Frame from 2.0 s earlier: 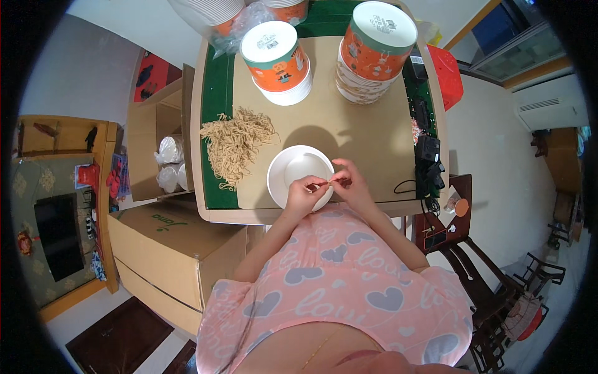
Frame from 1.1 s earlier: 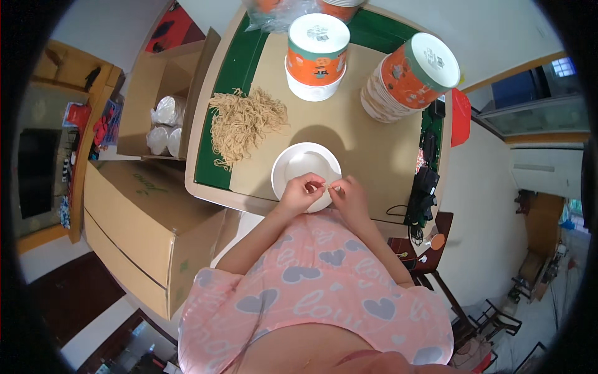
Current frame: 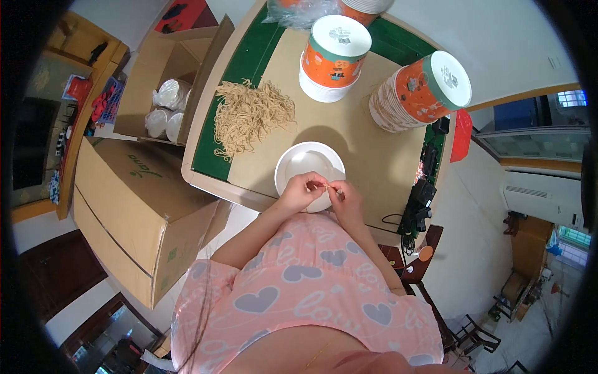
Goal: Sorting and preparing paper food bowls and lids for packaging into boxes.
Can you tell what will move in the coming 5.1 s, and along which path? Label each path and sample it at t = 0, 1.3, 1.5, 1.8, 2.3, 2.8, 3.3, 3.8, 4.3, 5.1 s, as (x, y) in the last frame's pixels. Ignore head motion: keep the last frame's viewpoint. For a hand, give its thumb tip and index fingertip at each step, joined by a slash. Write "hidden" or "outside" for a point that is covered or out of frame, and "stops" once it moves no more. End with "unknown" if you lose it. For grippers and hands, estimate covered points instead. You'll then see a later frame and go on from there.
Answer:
orange paper bowl with white inside: (310, 174) (310, 172) (311, 171) (308, 170) (308, 171) (310, 171) (324, 159) (335, 147) stops
piece of tan twine: (327, 187) (323, 186) (324, 183) (332, 185) (336, 196) (327, 191) (325, 168) (343, 151) (336, 135) (308, 174)
left hand: (323, 188)/(325, 184) (320, 183)/(318, 181) (320, 181)/(320, 179) (330, 184)/(330, 183) (334, 199)/(334, 197) (311, 198)/(311, 197) (292, 182)/(296, 173) (324, 183)/(325, 174) (302, 160)/(311, 155) (296, 183)/(305, 175)
right hand: (330, 190)/(331, 187) (329, 191)/(330, 188) (331, 189)/(332, 187) (333, 190)/(336, 187) (339, 195)/(342, 193) (343, 190)/(346, 189) (361, 203)/(360, 193) (364, 349)/(344, 362) (311, 244)/(297, 237) (339, 191)/(333, 187)

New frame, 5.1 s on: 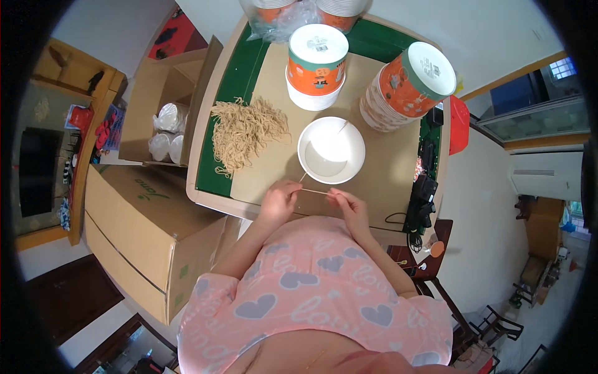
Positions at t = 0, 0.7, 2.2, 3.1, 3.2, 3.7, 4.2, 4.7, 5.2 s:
orange paper bowl with white inside: (331, 151) (313, 144) (311, 165) (301, 160) (303, 161) (307, 168) (308, 174) stops
piece of tan twine: (305, 183) (329, 130) (332, 189) (306, 176) (307, 177) (329, 188) (330, 183) (335, 193) (336, 186)
left hand: (294, 192)/(302, 184) (316, 173)/(316, 168) (327, 190)/(328, 187) (313, 184)/(321, 170) (316, 184)/(324, 171) (334, 184)/(338, 180) (336, 187)/(337, 186) (328, 185)/(330, 184) (330, 187)/(331, 182)
right hand: (337, 196)/(331, 193) (425, 192)/(431, 183) (339, 193)/(339, 188) (330, 176)/(331, 175) (331, 177)/(332, 176) (340, 181)/(340, 180) (344, 185)/(344, 185) (344, 195)/(345, 184) (341, 191)/(343, 181)

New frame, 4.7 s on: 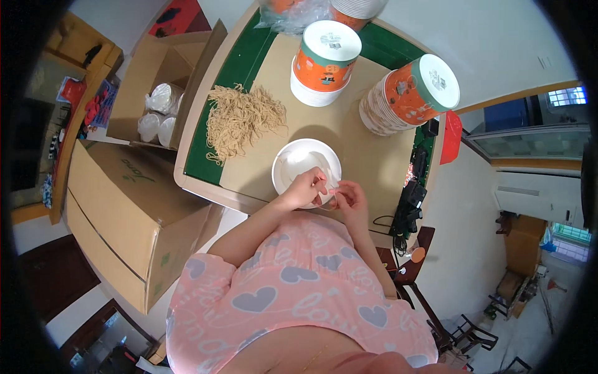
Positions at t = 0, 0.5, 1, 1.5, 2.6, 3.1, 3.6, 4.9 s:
piece of tan twine: (328, 191) (330, 184) (322, 176) (334, 184) (333, 187) (306, 178) (305, 181) (325, 188)
left hand: (322, 182)/(324, 181) (324, 184)/(324, 179) (332, 185)/(333, 180) (330, 180)/(332, 184) (335, 189)/(334, 189) (333, 199)/(333, 196) (330, 196)/(332, 193) (329, 190)/(327, 187)

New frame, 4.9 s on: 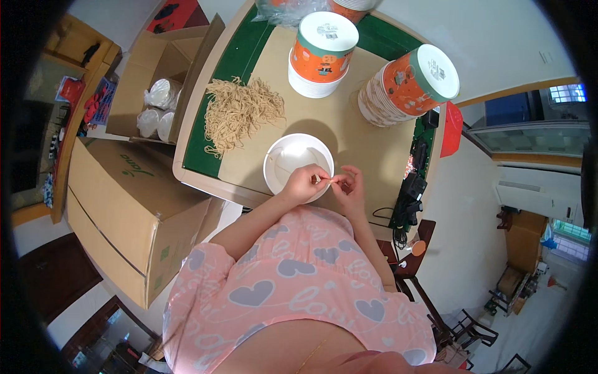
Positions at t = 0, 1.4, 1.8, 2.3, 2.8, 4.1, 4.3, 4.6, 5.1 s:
left hand: (327, 182)/(326, 178) (325, 183)/(324, 181) (310, 179)/(312, 178) (313, 181)/(314, 179) (312, 180)/(313, 179) (309, 178)/(309, 177) (309, 178)/(308, 178) (313, 179)/(314, 176) (314, 175)/(311, 174)
right hand: (332, 184)/(343, 168) (331, 185)/(342, 171) (322, 187)/(326, 180) (322, 184)/(326, 183) stops

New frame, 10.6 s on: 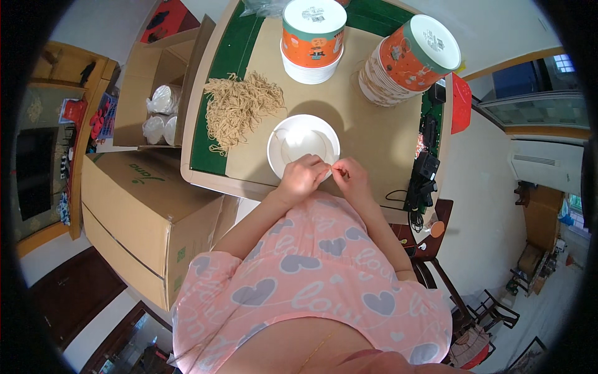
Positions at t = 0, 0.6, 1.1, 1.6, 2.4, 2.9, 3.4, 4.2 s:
left hand: (326, 172)/(327, 169) (326, 173)/(326, 170) (323, 170)/(325, 167) (326, 170)/(327, 167) (325, 169)/(327, 167) (329, 170)/(329, 165) (319, 162)/(320, 158) (319, 165)/(319, 161)

